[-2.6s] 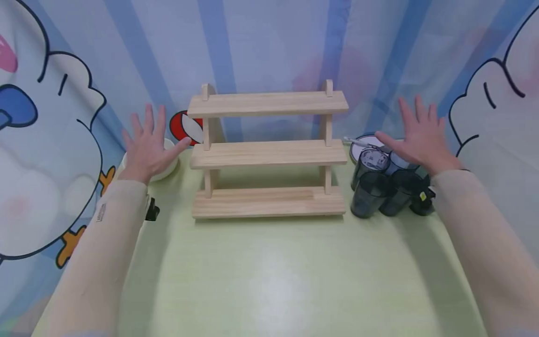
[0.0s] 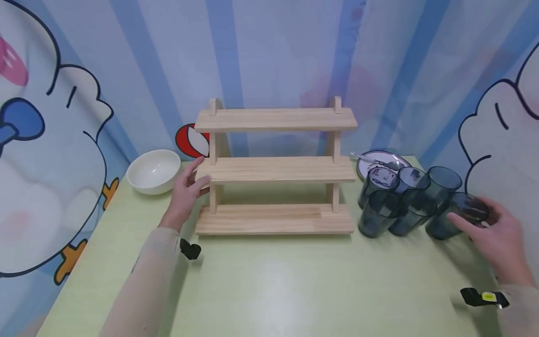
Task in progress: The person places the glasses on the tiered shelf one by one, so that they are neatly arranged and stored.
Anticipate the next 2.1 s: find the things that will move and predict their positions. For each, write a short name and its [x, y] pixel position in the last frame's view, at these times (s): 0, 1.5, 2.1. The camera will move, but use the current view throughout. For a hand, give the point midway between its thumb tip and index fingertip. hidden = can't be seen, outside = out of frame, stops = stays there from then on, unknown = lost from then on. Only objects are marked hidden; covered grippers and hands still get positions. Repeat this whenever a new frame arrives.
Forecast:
dark blue translucent glass: [456, 216] [335, 110] [280, 90]
right hand: [445, 202] [338, 95] [282, 78]

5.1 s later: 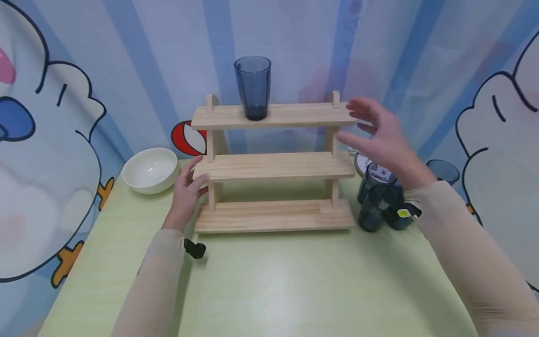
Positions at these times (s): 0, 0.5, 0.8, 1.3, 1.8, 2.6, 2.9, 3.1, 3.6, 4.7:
dark blue translucent glass: [401, 216] [401, 216] [401, 216] [401, 216] [401, 216] [401, 216] [401, 216] [414, 207] [414, 209] [434, 148]
right hand: [337, 121] [392, 150] [423, 156] [438, 171] [431, 182] [410, 196] [404, 197] [403, 197] [402, 198] [424, 136]

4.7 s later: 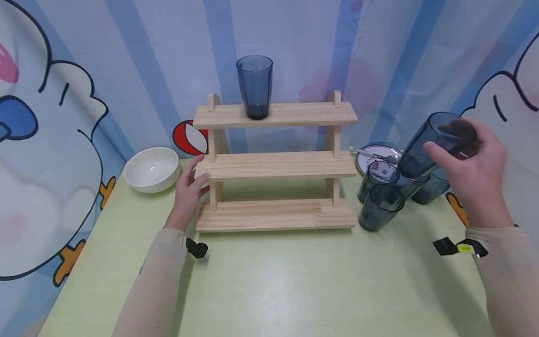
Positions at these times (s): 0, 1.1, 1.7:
dark blue translucent glass: [435, 146] [326, 92] [299, 86]
right hand: [425, 136] [319, 83] [295, 77]

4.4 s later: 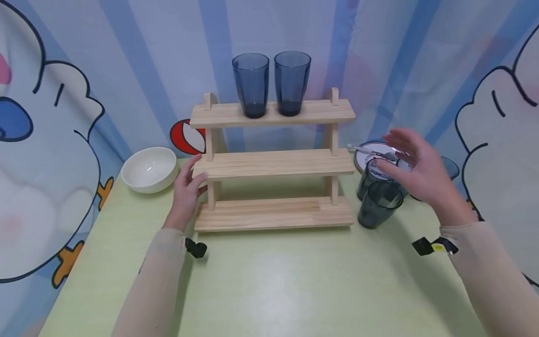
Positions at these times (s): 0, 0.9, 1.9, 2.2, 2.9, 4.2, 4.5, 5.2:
dark blue translucent glass: [379, 204] [379, 204] [379, 205] [379, 205] [379, 205] [333, 155] [313, 148] [269, 142]
right hand: [372, 147] [383, 186] [371, 192] [372, 193] [372, 195] [325, 143] [306, 136] [266, 129]

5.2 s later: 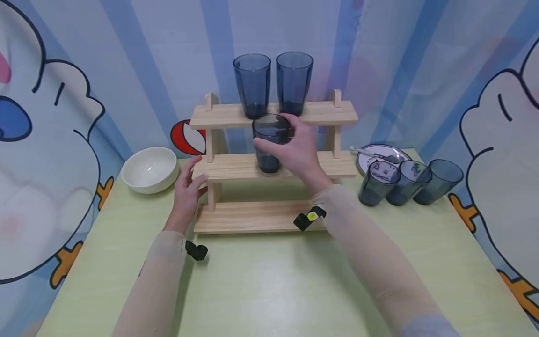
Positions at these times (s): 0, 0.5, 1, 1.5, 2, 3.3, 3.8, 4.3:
dark blue translucent glass: [270, 143] [261, 141] stops
right hand: [267, 131] [258, 128] [256, 129] [255, 129] [260, 132] [371, 182] [443, 167] [439, 170]

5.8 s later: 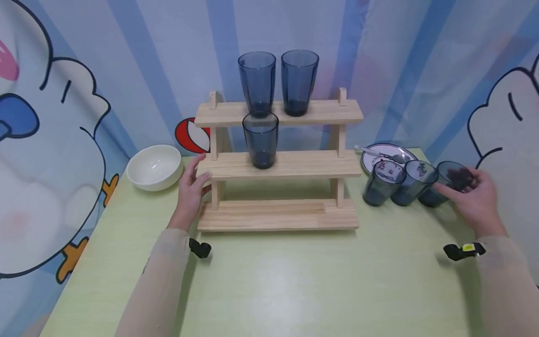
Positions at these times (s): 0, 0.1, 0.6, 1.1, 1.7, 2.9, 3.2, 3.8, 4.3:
dark blue translucent glass: [446, 183] [448, 185] [471, 181] [462, 162] [413, 143] [320, 139] [308, 141] [300, 140] [298, 140]
right hand: [432, 175] [434, 176] [462, 171] [456, 150] [406, 134] [314, 127] [305, 129] [297, 129] [295, 129]

